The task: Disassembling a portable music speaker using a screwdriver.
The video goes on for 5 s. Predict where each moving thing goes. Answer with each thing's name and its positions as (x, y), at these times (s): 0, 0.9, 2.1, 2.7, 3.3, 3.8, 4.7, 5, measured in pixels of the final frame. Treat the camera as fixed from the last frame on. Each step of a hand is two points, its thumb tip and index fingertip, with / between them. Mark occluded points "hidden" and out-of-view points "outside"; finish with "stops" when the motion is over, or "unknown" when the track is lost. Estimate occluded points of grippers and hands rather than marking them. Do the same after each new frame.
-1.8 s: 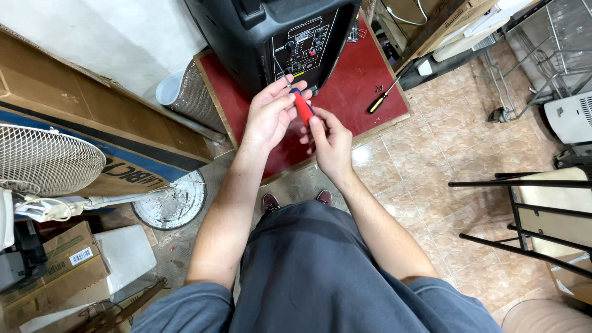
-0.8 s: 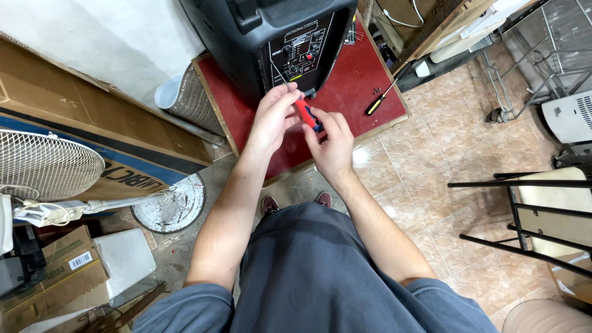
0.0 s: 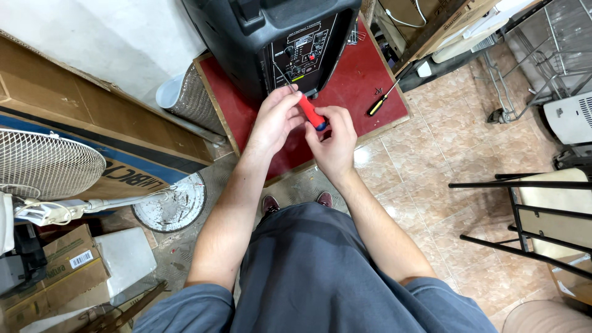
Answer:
red and blue screwdriver: (302, 101) (302, 105) (300, 106) (301, 105) (305, 104) (310, 105) (374, 152) (394, 150)
small screw: hidden hidden hidden hidden (277, 67) (280, 67) (349, 114) (364, 102)
left hand: (300, 94)/(297, 84) (309, 98)/(303, 93) (309, 100)/(304, 94) (305, 101)/(302, 90) (277, 69)/(281, 66) (277, 68)/(284, 67) (347, 114)/(347, 111) (363, 103)/(362, 100)
right hand: (306, 122)/(315, 109) (312, 127)/(316, 115) (304, 128)/(312, 118) (303, 127)/(313, 113) (310, 118)/(320, 109) (317, 120)/(325, 113) (381, 159)/(384, 156) (401, 156)/(404, 154)

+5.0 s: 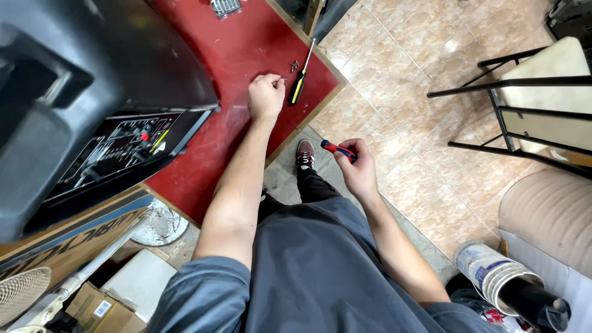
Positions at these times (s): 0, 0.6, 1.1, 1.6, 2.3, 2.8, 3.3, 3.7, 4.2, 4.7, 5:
red and blue screwdriver: (329, 146) (333, 137) (321, 136) (244, 147) (175, 194) (150, 200) (135, 204) (139, 208) (138, 212) (136, 218) (142, 208)
left hand: (282, 82)/(280, 77) (287, 68)/(287, 71) (275, 74)/(273, 71) (175, 136)/(193, 120) (120, 174)/(127, 148) (96, 183)/(104, 156) (96, 186)/(110, 164) (124, 195)/(129, 171) (123, 206)/(115, 166) (116, 214)/(98, 172) (132, 193)/(116, 159)
right hand: (338, 152)/(342, 146) (341, 142)/(344, 138) (330, 141)/(332, 135) (265, 154)/(263, 144) (186, 211)/(184, 198) (159, 218)/(157, 204) (148, 229)/(136, 220) (153, 233)/(140, 220) (158, 235)/(142, 228) (160, 249)/(153, 231) (176, 235)/(145, 247)

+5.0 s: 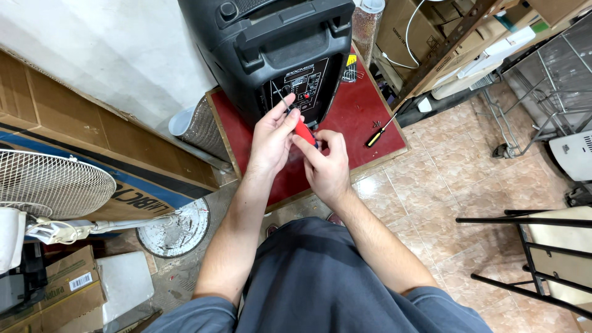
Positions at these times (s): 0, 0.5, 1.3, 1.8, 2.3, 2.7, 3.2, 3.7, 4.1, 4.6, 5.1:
right hand: (306, 147)/(296, 136) (307, 145)/(311, 126) (300, 149)/(303, 132) (304, 147)/(310, 133) (311, 146)/(317, 128) (309, 145)/(301, 134) (301, 147)/(310, 132) (303, 145)/(312, 131) (304, 146)/(302, 133) (306, 141)/(308, 129) (306, 133)/(306, 129)

